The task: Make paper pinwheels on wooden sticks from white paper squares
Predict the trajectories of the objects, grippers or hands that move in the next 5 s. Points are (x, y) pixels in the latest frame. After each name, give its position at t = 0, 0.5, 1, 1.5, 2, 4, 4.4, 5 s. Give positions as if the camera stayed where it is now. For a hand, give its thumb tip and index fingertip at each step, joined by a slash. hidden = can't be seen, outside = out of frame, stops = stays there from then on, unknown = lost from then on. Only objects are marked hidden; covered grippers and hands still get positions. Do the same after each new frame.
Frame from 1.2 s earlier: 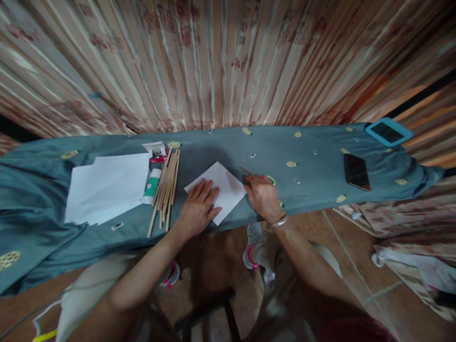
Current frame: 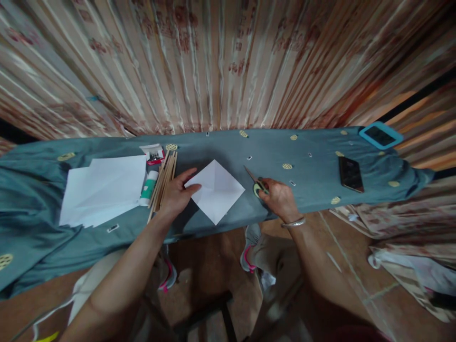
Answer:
creased white paper square: (215, 191) (201, 170) (198, 172) (199, 157) (192, 145) (183, 158) (181, 157) (185, 157)
scissors with pale green handles: (256, 183) (241, 170) (225, 169) (226, 173) (215, 175) (170, 211) (170, 210) (180, 206)
left hand: (201, 184)/(197, 169) (183, 164)/(178, 156) (180, 164)/(179, 160) (196, 179)/(195, 176) (183, 168)/(179, 162) (193, 180)/(184, 169) (193, 179)/(188, 173) (196, 182)/(190, 176)
right hand: (260, 190)/(260, 182) (243, 174)/(243, 171) (221, 175)/(226, 174) (231, 175)/(228, 180) (237, 174)/(224, 177) (203, 213)/(201, 211) stops

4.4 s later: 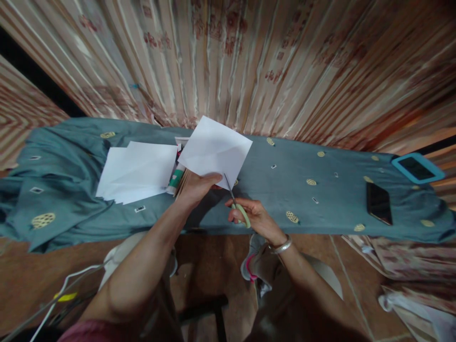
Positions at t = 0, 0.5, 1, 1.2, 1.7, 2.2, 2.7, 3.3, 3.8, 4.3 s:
creased white paper square: (216, 152) (220, 153) (224, 157) (223, 157) (227, 161) (226, 163) (221, 158) (241, 185) (246, 174) (242, 170)
scissors with pale green handles: (234, 201) (235, 201) (236, 199) (236, 199) (238, 199) (238, 198) (238, 203) (287, 177) (278, 178) (274, 175)
left hand: (223, 176)/(218, 169) (226, 179)/(220, 172) (228, 181)/(223, 178) (228, 182)/(224, 178) (231, 186)/(226, 185) (232, 188)/(229, 188) (226, 182)/(221, 175) (233, 208)/(232, 196) (229, 179)/(237, 177) (225, 178)/(232, 175)
right hand: (230, 214)/(225, 208) (228, 213)/(225, 206) (228, 213)/(226, 205) (228, 212)/(227, 205) (229, 209)/(232, 208) (229, 208)/(231, 208) (234, 210)/(230, 212) (271, 186)/(274, 177) (261, 182)/(264, 179) (256, 178)/(260, 178)

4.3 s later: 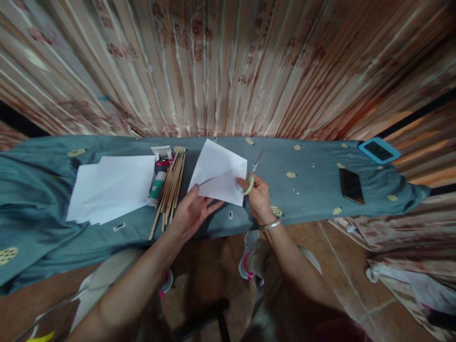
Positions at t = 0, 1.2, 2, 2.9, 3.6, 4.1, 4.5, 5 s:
creased white paper square: (220, 174) (190, 165) (190, 165) (189, 165) (196, 169) (200, 171) (203, 172) (204, 174)
scissors with pale green handles: (252, 175) (223, 207) stops
left hand: (202, 184)/(211, 179) (181, 173)/(188, 171) (183, 173)/(189, 170) (181, 172)/(186, 168) (187, 176)/(191, 171) (192, 179)/(197, 175) (196, 180)/(199, 176) (196, 181)/(201, 179)
right hand: (235, 180)/(240, 179) (219, 217)/(218, 219) (218, 215)/(218, 219) (216, 220)/(217, 219) stops

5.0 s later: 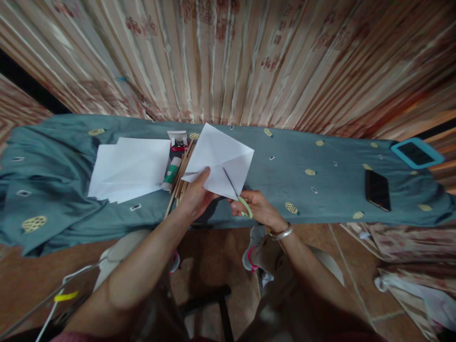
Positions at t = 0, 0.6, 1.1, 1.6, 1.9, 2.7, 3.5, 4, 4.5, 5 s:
creased white paper square: (219, 161) (209, 154) (233, 184) (238, 168) (234, 168) (193, 151) (202, 156) stops
scissors with pale green handles: (238, 196) (244, 197) (273, 170) (270, 169) (262, 166) (231, 199) stops
left hand: (211, 168)/(216, 167) (200, 161)/(205, 155) (223, 182)/(222, 180) (209, 161)/(230, 168) (216, 169)/(228, 166) (180, 151)/(185, 147) (191, 157)/(198, 155) (191, 158)/(198, 156) (191, 158)/(198, 157) (190, 158)/(194, 156)
right hand: (228, 209)/(231, 206) (242, 206)/(239, 208) (258, 179)/(259, 171) (255, 173)/(257, 171) (245, 170)/(249, 169) (229, 206)/(224, 213) (227, 206)/(227, 216) (227, 207)/(224, 214) stops

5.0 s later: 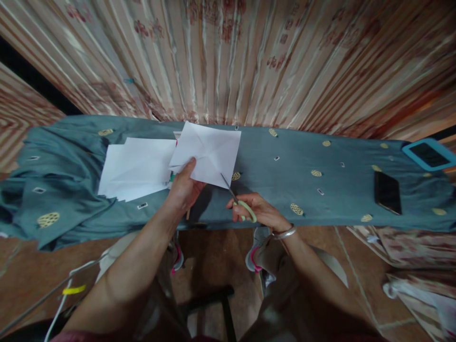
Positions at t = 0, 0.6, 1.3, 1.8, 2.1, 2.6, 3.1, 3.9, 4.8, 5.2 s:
creased white paper square: (207, 155) (209, 154) (210, 155) (214, 158) (214, 157) (217, 159) (218, 160) (221, 161) (214, 160) (218, 165)
scissors with pale green handles: (236, 199) (235, 198) (235, 197) (236, 196) (236, 196) (237, 196) (237, 195) (237, 195) (237, 198) (279, 172)
left hand: (196, 157)/(200, 156) (197, 159)/(202, 157) (199, 160)/(202, 155) (202, 162)/(205, 158) (202, 163)/(205, 159) (206, 164)/(208, 159) (208, 165)/(210, 162) (209, 167)/(212, 162) (203, 164)/(207, 158) (205, 167)/(207, 158)
right hand: (230, 208)/(229, 213) (230, 210)/(230, 212) (229, 207)/(230, 211) (229, 206)/(229, 209) (229, 206)/(229, 209) (228, 205)/(229, 208) (228, 205)/(231, 207) (228, 204)/(233, 209) (231, 208)/(232, 214) (268, 175)/(265, 178)

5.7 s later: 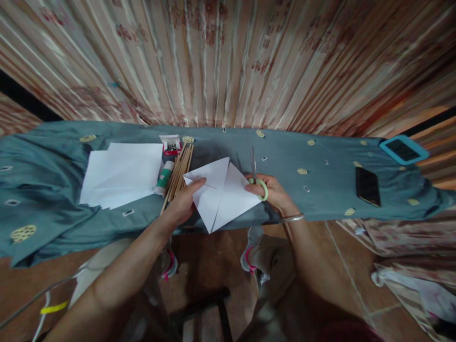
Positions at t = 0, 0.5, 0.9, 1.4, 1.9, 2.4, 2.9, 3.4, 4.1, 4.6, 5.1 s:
creased white paper square: (222, 191) (218, 162) (208, 165) (191, 154) (186, 150) (194, 153) (194, 153) (193, 153) (198, 154) (197, 154) (202, 157)
scissors with pale green handles: (255, 178) (251, 171) (241, 171) (226, 184) (223, 197) (223, 195) stops
left hand: (206, 177)/(209, 177) (176, 157)/(206, 159) (192, 165)/(201, 160) (172, 158)/(181, 151) (166, 152)/(176, 143) (176, 155)/(185, 148) (176, 155)/(186, 148) (174, 155)/(182, 146) (179, 158)/(189, 151) (179, 158)/(190, 152) (184, 160)/(194, 157)
right hand: (245, 188)/(244, 182) (238, 173)/(241, 173) (226, 174)/(230, 174) (224, 184)/(215, 195) (221, 204)/(215, 213) (218, 201)/(214, 212) (218, 203)/(216, 212) (214, 207)/(216, 212) (213, 205)/(215, 209) stops

